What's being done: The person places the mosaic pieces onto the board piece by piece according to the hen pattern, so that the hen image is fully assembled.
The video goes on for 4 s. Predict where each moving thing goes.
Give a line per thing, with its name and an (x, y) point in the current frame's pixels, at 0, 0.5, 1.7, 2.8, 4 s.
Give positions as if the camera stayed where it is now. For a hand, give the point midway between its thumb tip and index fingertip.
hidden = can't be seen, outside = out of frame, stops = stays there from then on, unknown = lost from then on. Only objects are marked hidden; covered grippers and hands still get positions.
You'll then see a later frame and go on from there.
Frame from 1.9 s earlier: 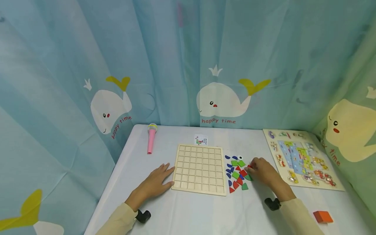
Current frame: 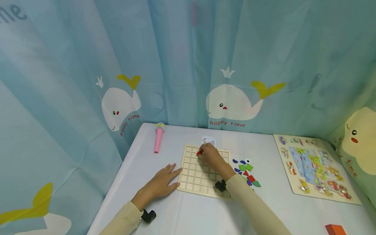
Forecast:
red triangle piece: (246, 174) (246, 174) hidden (246, 173) (232, 160)
right hand: (207, 155) (201, 156) (235, 158) (254, 174) (239, 162)

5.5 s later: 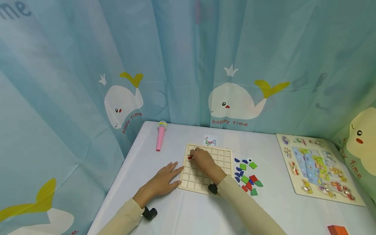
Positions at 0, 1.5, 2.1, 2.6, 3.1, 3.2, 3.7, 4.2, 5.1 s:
white eye piece: (250, 160) hidden (251, 160) (250, 158) (249, 158) (250, 158) (249, 157) (238, 153) (196, 158)
right hand: (197, 159) (255, 158) (259, 158) (259, 160) (257, 158) (257, 158) (257, 158) (245, 155) (204, 160)

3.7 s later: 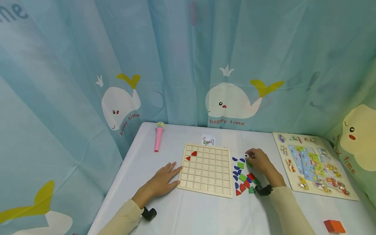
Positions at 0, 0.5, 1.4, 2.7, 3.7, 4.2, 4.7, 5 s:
white eye piece: (247, 156) (236, 152) (194, 158) stops
light green square piece: (250, 164) (250, 164) (250, 164) (250, 164) (251, 163) (249, 163) (249, 158) (239, 154)
right hand: (254, 157) (243, 153) (202, 160) (205, 159) (261, 165) (258, 164) (257, 159) (247, 155)

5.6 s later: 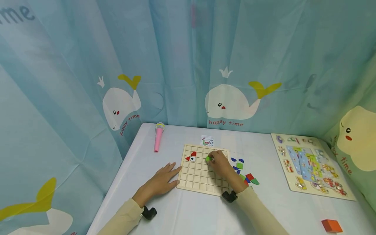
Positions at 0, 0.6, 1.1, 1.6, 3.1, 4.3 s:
light green square piece: (208, 159) (194, 164) stops
light green square piece: (240, 165) (240, 165) (240, 165) (240, 165) (237, 163) (197, 167)
right hand: (216, 160) (201, 166) (199, 167) (213, 163) (245, 164) (203, 169)

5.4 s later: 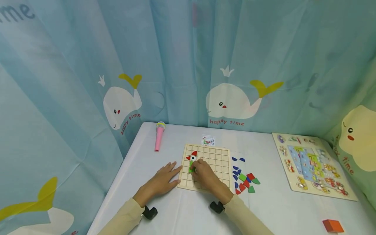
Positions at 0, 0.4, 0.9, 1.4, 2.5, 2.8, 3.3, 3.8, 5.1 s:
dark green quarter-circle piece: (256, 181) (256, 181) (256, 181) (256, 181) (253, 180) (235, 176) (197, 176) (192, 176) (192, 176)
right hand: (199, 172) (201, 173) (237, 174) (264, 182) (260, 181) (242, 178) (205, 178) (198, 179) (219, 176)

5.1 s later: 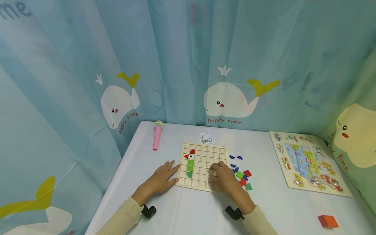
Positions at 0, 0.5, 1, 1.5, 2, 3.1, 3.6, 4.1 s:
red quarter-circle piece: (240, 185) (240, 185) (240, 185) (238, 186) hidden (245, 187) (236, 179) (204, 168)
right hand: (217, 174) (247, 181) (253, 185) (242, 190) (242, 190) (251, 189) (241, 182) (210, 171)

